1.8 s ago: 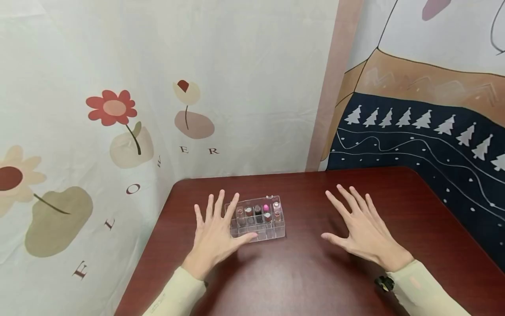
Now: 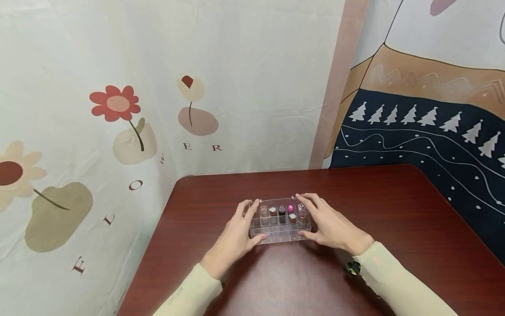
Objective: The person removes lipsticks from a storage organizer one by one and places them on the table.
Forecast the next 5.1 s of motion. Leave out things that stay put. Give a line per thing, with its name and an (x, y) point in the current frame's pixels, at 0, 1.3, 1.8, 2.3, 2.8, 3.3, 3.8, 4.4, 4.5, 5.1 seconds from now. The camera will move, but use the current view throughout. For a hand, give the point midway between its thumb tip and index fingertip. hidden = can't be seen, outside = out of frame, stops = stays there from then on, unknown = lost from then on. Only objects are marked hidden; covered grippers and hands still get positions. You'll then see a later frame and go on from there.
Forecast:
clear plastic lipstick organizer: (280, 220) (298, 222) stops
silver-topped lipstick: (293, 220) (310, 222) (311, 222) (311, 222) (311, 220) (312, 218) (304, 211) (277, 197) (270, 195) (246, 196)
clear-capped peach lipstick: (303, 219) (321, 221) stops
clear-capped pink lipstick: (264, 215) (282, 216) stops
left hand: (255, 218) (274, 218) (292, 218) (307, 220) (307, 221) (308, 220) (304, 209) (272, 193) (264, 190) (240, 191)
right hand: (291, 214) (311, 219) stops

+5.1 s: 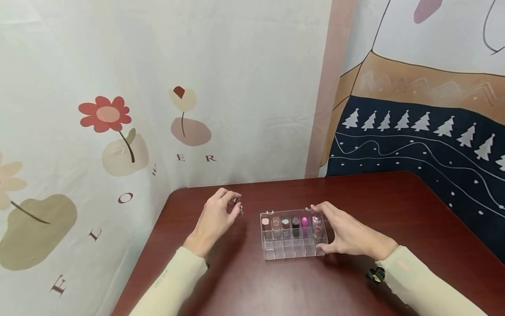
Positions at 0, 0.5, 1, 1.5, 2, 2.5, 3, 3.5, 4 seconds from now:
silver-topped lipstick: (238, 206) (234, 217) stops
left hand: (233, 202) (227, 211) (227, 212) (228, 208) (244, 207) (265, 210) (286, 215) (304, 223) (310, 227)

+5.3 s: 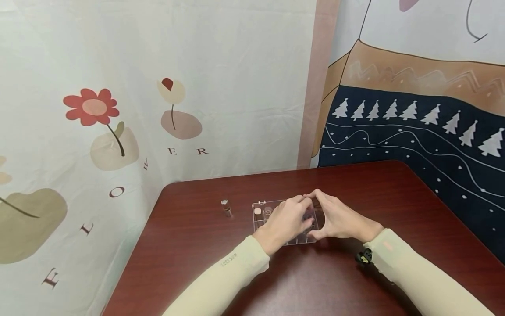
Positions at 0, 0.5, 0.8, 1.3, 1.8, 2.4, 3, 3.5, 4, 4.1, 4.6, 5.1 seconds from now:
clear-capped peach lipstick: (309, 217) (309, 213) (306, 208) (299, 202) (288, 198) (261, 192) (240, 188) (223, 189) (209, 194) (207, 195) (208, 202) (214, 210)
left hand: (305, 215) (306, 212) (304, 208) (298, 203) (284, 199) (256, 190) (233, 184) (215, 184) (200, 189) (199, 190) (200, 197) (205, 204)

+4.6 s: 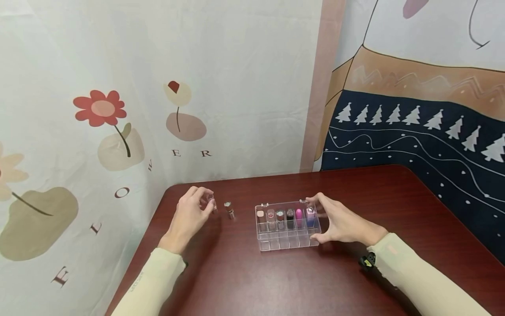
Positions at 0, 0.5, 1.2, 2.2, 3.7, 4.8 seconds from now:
clear-capped peach lipstick: (211, 204) (218, 211) stops
left hand: (204, 199) (209, 205) (212, 207) (211, 204) (251, 212) (257, 220)

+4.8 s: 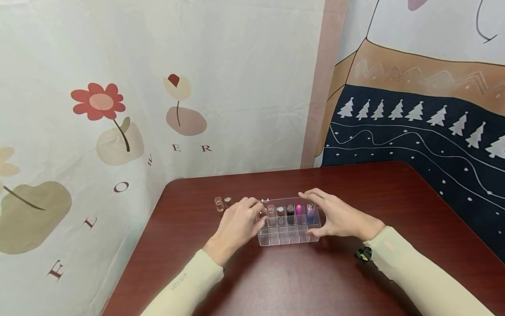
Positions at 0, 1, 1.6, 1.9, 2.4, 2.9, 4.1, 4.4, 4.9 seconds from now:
square rose-gold lipstick: (261, 213) (262, 211) (261, 208) (260, 208) (252, 205) (236, 206) (214, 214) (212, 213) (209, 212)
left hand: (256, 215) (258, 211) (257, 205) (257, 203) (245, 200) (229, 201) (208, 208) (204, 208) (201, 206)

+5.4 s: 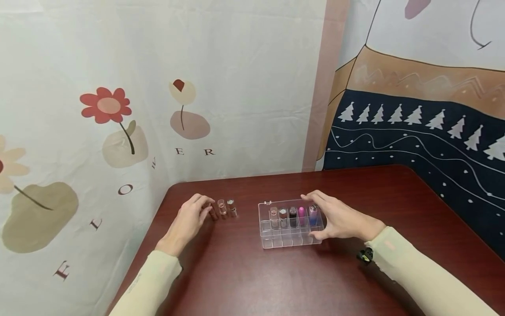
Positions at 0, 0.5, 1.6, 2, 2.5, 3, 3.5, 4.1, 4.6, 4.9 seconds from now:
left hand: (204, 206) (205, 204) (222, 200) (243, 204) (264, 212) (268, 213) (270, 213) (269, 212) (268, 209) (267, 206)

